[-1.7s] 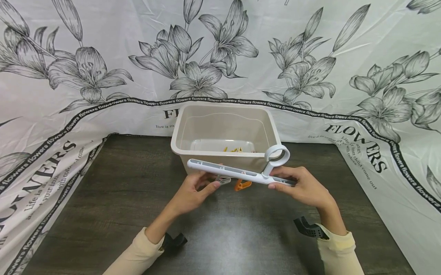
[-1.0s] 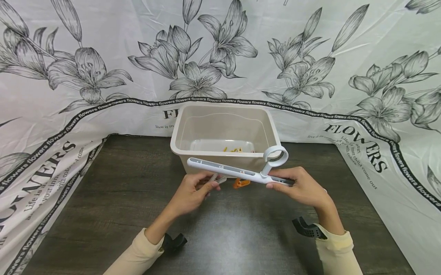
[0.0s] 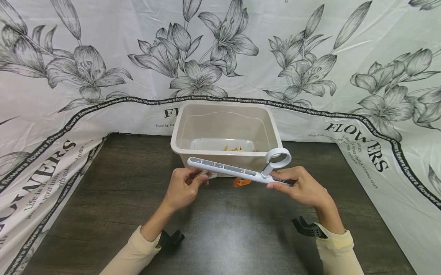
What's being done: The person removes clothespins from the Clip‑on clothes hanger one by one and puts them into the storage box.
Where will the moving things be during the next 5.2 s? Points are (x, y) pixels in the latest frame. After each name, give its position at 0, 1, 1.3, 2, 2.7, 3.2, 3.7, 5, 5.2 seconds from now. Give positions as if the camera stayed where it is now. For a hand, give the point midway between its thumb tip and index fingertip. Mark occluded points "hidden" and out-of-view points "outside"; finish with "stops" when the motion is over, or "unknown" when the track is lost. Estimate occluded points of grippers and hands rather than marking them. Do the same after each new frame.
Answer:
light gray clothespin: (209, 175) (203, 171) (198, 168) (190, 153) (192, 136) (196, 126) (200, 122) hidden hidden
left hand: (207, 175) (203, 174) (198, 171) (190, 158) (191, 142) (195, 130) (199, 126) (190, 125) (189, 127)

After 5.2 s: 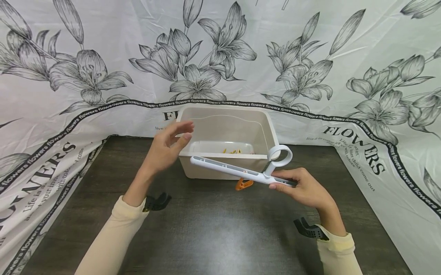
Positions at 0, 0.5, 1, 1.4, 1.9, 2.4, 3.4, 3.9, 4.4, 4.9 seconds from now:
white clip-on clothes hanger: (249, 175) (248, 174) (247, 174) (247, 174) (243, 174) (239, 175) (234, 175) stops
orange clothespin: (245, 185) (243, 184) (243, 183) (241, 183) (239, 184) (236, 184) (226, 182) (220, 181) stops
left hand: (189, 130) (189, 141) (190, 153) (198, 165) (214, 180) (226, 184) (228, 184) (223, 181) (220, 181) (220, 178)
right hand: (269, 184) (268, 184) (267, 184) (267, 184) (264, 183) (259, 184) (254, 184) stops

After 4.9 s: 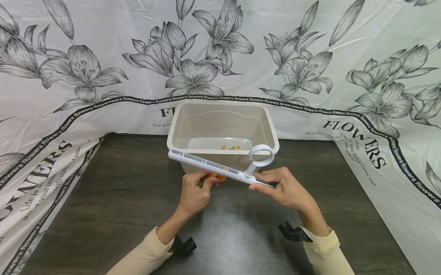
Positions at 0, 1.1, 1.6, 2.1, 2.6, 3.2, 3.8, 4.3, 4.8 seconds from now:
white clip-on clothes hanger: (229, 173) (235, 168) (239, 168) (242, 167) (245, 167) stops
orange clothespin: (216, 176) (208, 169) (204, 168) (197, 163) (191, 157) (189, 138) (193, 128) (193, 121) (195, 121)
left hand: (217, 175) (209, 171) (205, 171) (197, 166) (191, 159) (189, 142) (194, 133) (194, 125) (194, 122)
right hand: (250, 183) (255, 178) (258, 178) (262, 177) (266, 178) stops

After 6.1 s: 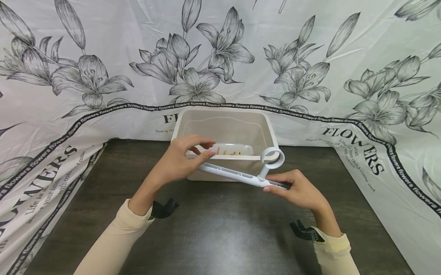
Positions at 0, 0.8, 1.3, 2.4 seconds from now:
white clip-on clothes hanger: (243, 178) (239, 191) (234, 196) (225, 214)
left hand: (212, 150) (211, 191) (201, 197) (191, 214)
right hand: (263, 187) (257, 196) (257, 200) (254, 217)

